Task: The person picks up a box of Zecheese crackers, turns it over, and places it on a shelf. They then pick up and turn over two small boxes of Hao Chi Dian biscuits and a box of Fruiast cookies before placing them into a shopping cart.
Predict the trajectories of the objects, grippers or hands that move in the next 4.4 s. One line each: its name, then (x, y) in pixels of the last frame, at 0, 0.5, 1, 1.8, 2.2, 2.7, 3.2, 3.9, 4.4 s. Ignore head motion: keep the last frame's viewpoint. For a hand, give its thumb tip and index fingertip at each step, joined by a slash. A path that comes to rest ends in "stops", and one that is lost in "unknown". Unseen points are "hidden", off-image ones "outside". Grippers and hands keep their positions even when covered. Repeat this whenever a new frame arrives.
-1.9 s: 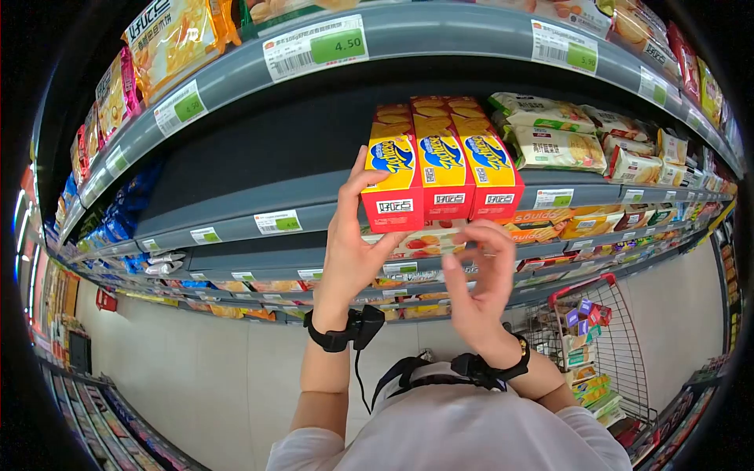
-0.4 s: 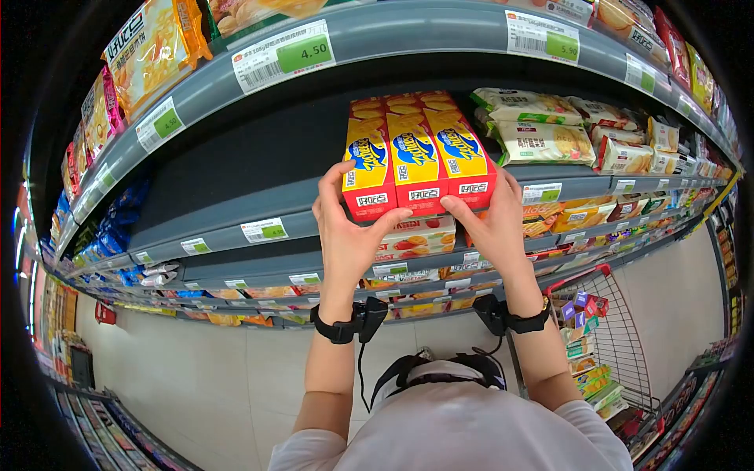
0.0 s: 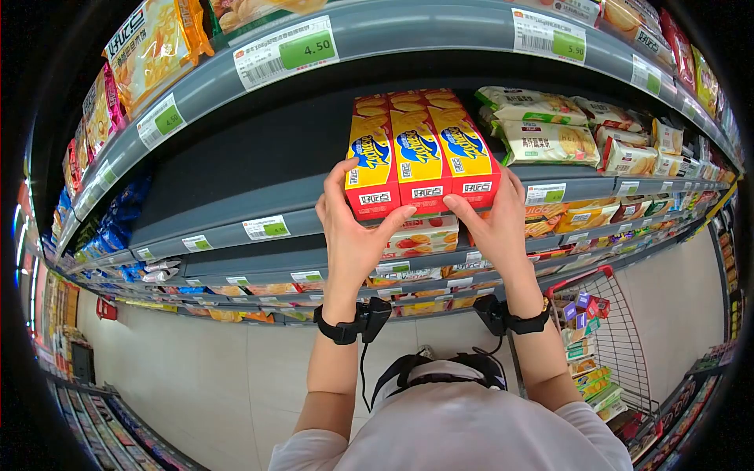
left hand: (407, 212)/(352, 165) (412, 214)/(353, 168) (415, 222)/(353, 167) (379, 213)/(350, 170) (381, 213)/(351, 170) (380, 213)/(352, 170) (379, 213)/(352, 168) (384, 215)/(352, 170) (406, 224)/(336, 174)
right hand: (445, 200)/(485, 154) (445, 201)/(487, 157) (445, 202)/(487, 157) (443, 214)/(487, 159) (442, 214)/(488, 159) (474, 208)/(480, 174) (479, 204)/(480, 173) (478, 206)/(480, 172) (480, 211)/(505, 158)

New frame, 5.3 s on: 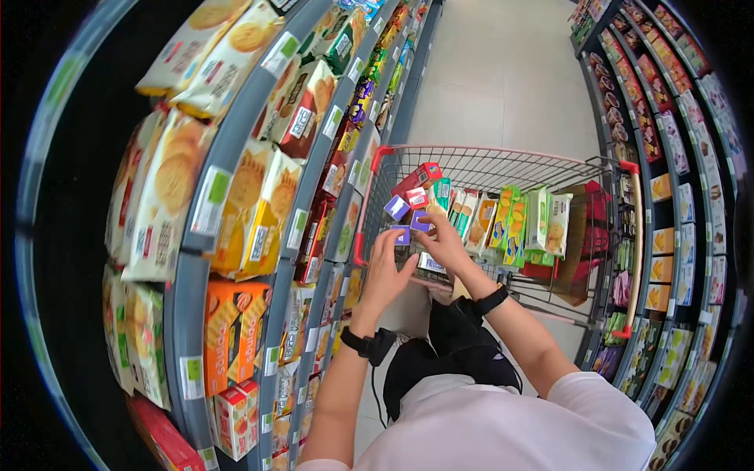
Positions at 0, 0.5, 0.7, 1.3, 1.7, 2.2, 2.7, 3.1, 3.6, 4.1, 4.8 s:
red and yellow Zecheese cracker box: (417, 198) (414, 193) (412, 195) (459, 165) (340, 459) outside outside outside outside stops
left hand: (413, 257)/(400, 233) (417, 242)/(406, 229) (423, 250)/(413, 240) (422, 255)/(409, 236) (374, 435)/(305, 389) outside outside outside outside outside outside
right hand: (417, 235)/(419, 219) (414, 207)/(416, 184) (409, 207)/(413, 186) (470, 186)/(479, 141) (380, 459)/(308, 405) outside outside outside outside outside outside

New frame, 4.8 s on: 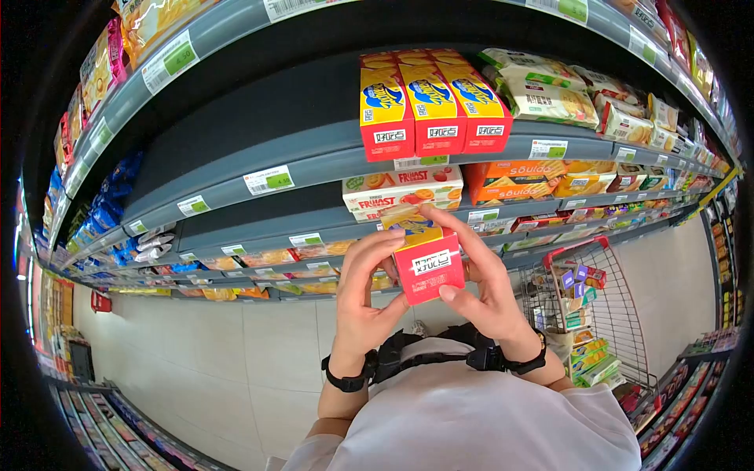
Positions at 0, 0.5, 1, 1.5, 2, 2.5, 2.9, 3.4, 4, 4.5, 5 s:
red and yellow Zecheese cracker box: (424, 259) (346, 254) (450, 104) (478, 72) stops
red and yellow Zecheese cracker box: (595, 276) (595, 276) (595, 276) (595, 276) (595, 276) (595, 276) (595, 276) (606, 274) (617, 277) (526, 291) (460, 279)
left hand: (420, 287)/(400, 241) (411, 360)/(390, 376) (455, 199)/(433, 144) (495, 112)/(484, 67) (490, 105)/(463, 55) (609, 255)/(615, 238) (588, 296)/(589, 285) (579, 287)/(576, 279) (622, 286)/(632, 247) (537, 304)/(553, 237) (437, 328)/(436, 243)
right hand: (442, 290)/(438, 214) (441, 351)/(403, 314) (474, 214)/(484, 126) (517, 120)/(522, 84) (541, 142)/(543, 111) (601, 241)/(601, 234) (599, 287)/(602, 290) (602, 278)/(608, 284) (613, 282)/(602, 278) (535, 252)/(519, 260) (460, 316)/(464, 237)

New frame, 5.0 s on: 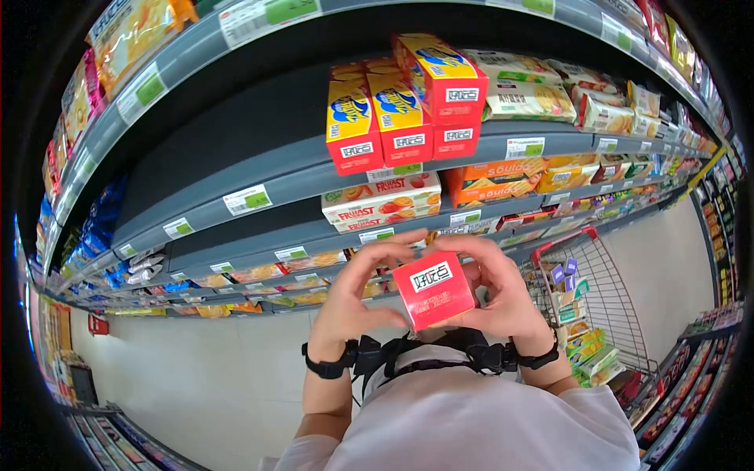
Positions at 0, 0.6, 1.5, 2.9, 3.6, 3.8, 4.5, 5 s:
red and yellow Zecheese cracker box: (351, 115) (351, 115) (351, 115) (351, 115) (349, 114) (349, 116) (299, 129) (221, 163)
red and yellow Zecheese cracker box: (397, 108) (397, 108) (397, 108) (397, 108) (404, 141) (404, 142) (353, 151) (268, 176)
red and yellow Zecheese cracker box: (452, 134) (452, 134) (452, 134) (452, 134) (453, 136) (453, 138) (404, 142) (312, 160)
red and yellow Zecheese cracker box: (441, 73) (441, 73) (441, 73) (445, 70) (446, 69) (446, 69) (391, 73) (292, 98)
red and yellow Zecheese cracker box: (434, 288) (428, 280) (304, 206) (395, 66) (394, 71) (393, 72) (335, 82) (240, 121)
left hand: (416, 337)/(409, 254) (421, 316)/(426, 303) (364, 320)/(277, 283) (390, 118)/(374, 80) (284, 133)/(318, 97) (280, 138)/(318, 97) (223, 156)/(272, 112) (152, 190)/(200, 147)
right hand: (437, 325)/(435, 247) (431, 302)/(447, 240) (394, 343)/(380, 357) (471, 85)/(460, 68) (474, 94)/(456, 82) (475, 94)/(457, 84) (412, 93)/(407, 79) (303, 117)/(315, 87)

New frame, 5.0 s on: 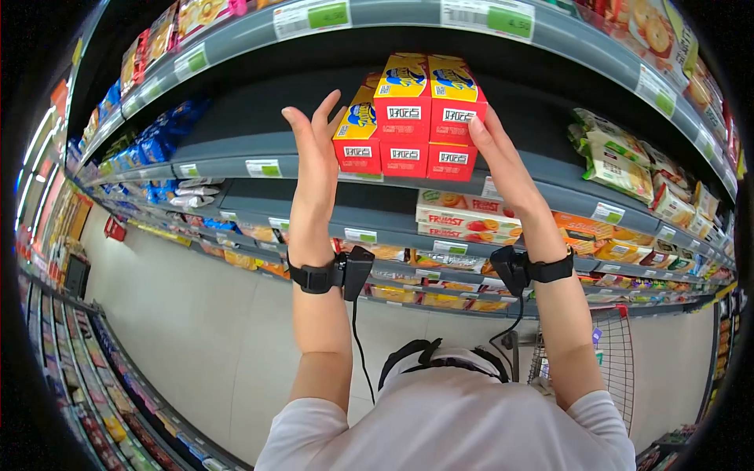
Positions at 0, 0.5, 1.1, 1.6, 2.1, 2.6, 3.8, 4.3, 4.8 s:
red and yellow Zecheese cracker box: (357, 122) (334, 125) (337, 120) (335, 132) (335, 132) (335, 132) (335, 132) (335, 132) (333, 118)
red and yellow Zecheese cracker box: (404, 154) (378, 146) (380, 146) (375, 141) stops
red and yellow Zecheese cracker box: (451, 158) (426, 147) (427, 150) (433, 148) stops
red and yellow Zecheese cracker box: (455, 94) (427, 90) (427, 91) (434, 96) stops
red and yellow Zecheese cracker box: (403, 92) (378, 89) stops
left hand: (286, 114)/(337, 98) (275, 125)/(316, 107) (305, 129)/(325, 111) (314, 181)/(296, 159) (446, 282)/(431, 257) (508, 359)/(503, 333) (386, 345)/(366, 320) (292, 261)/(281, 240) (293, 240)/(287, 219)
right hand: (475, 119)/(474, 94) (438, 117)/(449, 90) (453, 108)/(452, 93) (479, 196)/(489, 164) (566, 331)/(566, 320) (588, 406)/(587, 400) (523, 341)/(517, 332) (418, 220)/(443, 194) (359, 162)/(338, 122)

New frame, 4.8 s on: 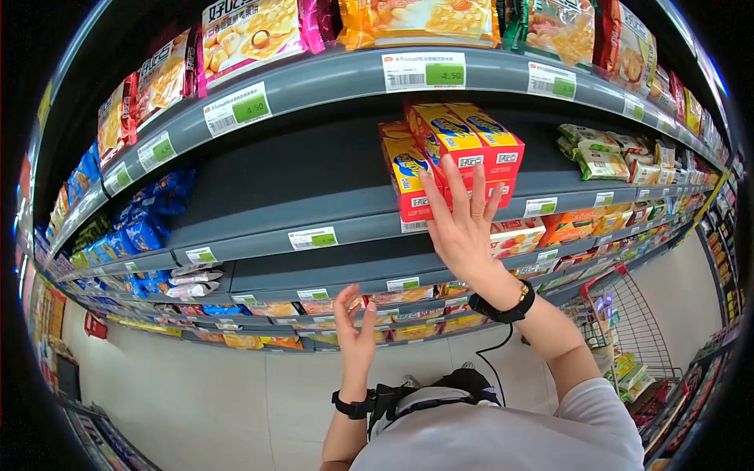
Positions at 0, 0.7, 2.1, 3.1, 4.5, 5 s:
red and yellow Zecheese cracker box: (409, 174) (351, 295) (411, 336) (406, 337) (397, 325) (395, 327)
left hand: (371, 305)/(354, 285) (233, 332)/(261, 280) (378, 315)/(393, 304) (374, 320)/(389, 309) (358, 317)/(363, 305) (357, 318)/(368, 307)
right hand: (436, 212)/(426, 177) (432, 321)/(444, 256) (407, 349)/(408, 304) (400, 350)/(405, 306) (414, 341)/(402, 293) (412, 344)/(398, 297)

